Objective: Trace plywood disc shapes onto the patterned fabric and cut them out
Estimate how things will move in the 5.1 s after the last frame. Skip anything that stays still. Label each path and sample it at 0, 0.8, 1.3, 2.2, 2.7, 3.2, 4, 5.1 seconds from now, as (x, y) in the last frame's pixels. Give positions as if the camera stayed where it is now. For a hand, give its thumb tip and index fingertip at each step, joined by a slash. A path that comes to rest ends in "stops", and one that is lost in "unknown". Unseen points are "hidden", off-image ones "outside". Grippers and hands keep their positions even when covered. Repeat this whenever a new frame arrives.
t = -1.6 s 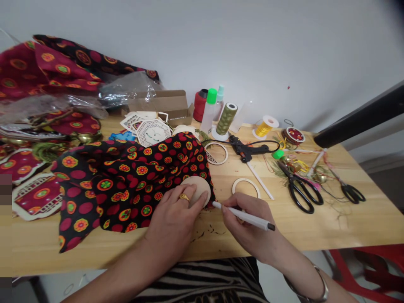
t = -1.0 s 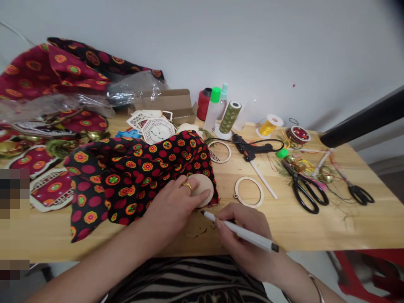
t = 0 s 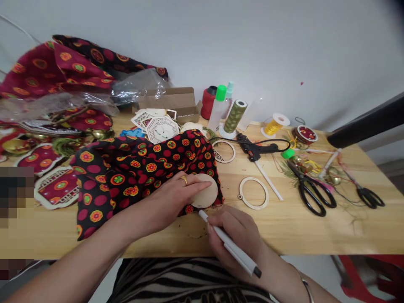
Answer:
white marker pen: (229, 242) (237, 236) (242, 223) (260, 210) (260, 203) (221, 231) (216, 247) (287, 195)
right hand: (214, 225)/(209, 229) (221, 226)/(217, 230) (224, 217)/(220, 223) (237, 207)/(238, 215) (238, 200)/(238, 207) (207, 221)/(204, 224) (207, 224)/(200, 233) (300, 196)/(283, 179)

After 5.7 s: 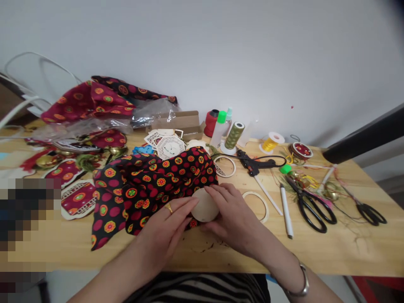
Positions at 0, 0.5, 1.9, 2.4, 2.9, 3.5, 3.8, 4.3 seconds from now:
round plywood disc: (205, 205) (203, 205) (240, 187) stops
left hand: (184, 216)/(200, 202) (184, 214)/(190, 188) (182, 225)/(196, 205) (211, 289)/(234, 245) (190, 193)/(201, 182) (194, 199)/(199, 185) stops
right hand: (204, 225)/(203, 190) (204, 221)/(201, 188) (231, 209)/(229, 212) (221, 203)/(222, 214) (240, 208)/(241, 218) (312, 216)/(309, 204) (313, 212)/(309, 203) (318, 214)/(314, 214)

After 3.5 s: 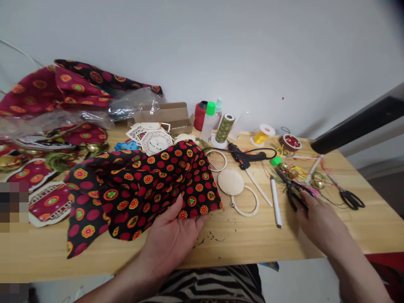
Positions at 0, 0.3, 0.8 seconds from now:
right hand: (299, 206)/(297, 194) (300, 201)/(297, 193) (305, 203)/(301, 203)

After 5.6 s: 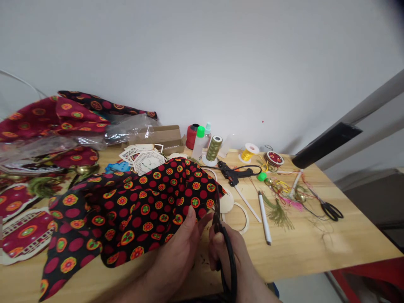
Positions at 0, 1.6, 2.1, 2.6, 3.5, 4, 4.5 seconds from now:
large black scissors: (220, 233) (214, 239) (215, 235) (215, 234) (215, 237) hidden hidden
left hand: (192, 205)/(209, 210) (192, 204)/(191, 198) (193, 208)/(188, 202) (193, 207)/(190, 201) (190, 203)/(189, 198) (198, 199)/(197, 205) (198, 207)/(195, 201)
right hand: (218, 234)/(211, 249) (204, 248)/(207, 260) (214, 243)/(209, 260) stops

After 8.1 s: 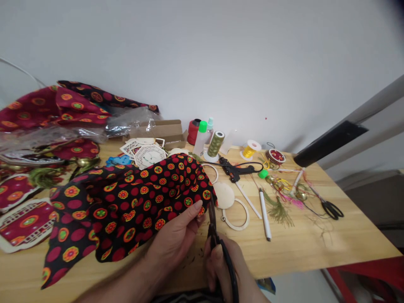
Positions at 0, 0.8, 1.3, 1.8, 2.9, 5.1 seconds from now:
black fabric with red and orange circles: (133, 206) (133, 206) (132, 206) (132, 206) (132, 206) (112, 196)
large black scissors: (215, 237) (216, 235) (216, 236) (216, 236) hidden (206, 216)
left hand: (200, 205)/(196, 201) (202, 206)/(199, 201) (201, 208)/(197, 202) (202, 208)/(199, 203) (202, 209)/(197, 202) (174, 176)/(169, 154)

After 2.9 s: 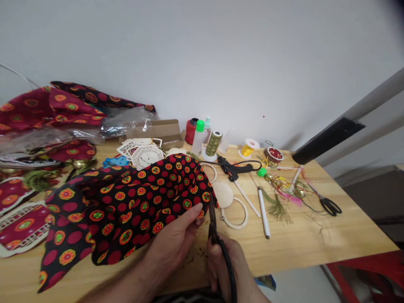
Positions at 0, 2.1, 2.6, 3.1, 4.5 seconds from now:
black fabric with red and orange circles: (129, 208) (108, 198) (109, 198) (103, 203) (110, 193)
large black scissors: hidden (204, 215) (205, 219) (204, 216) (213, 197)
left hand: (200, 208)/(195, 201) (171, 176)/(166, 155) (177, 187)/(175, 163) (177, 191)/(178, 186) (186, 183)/(191, 175)

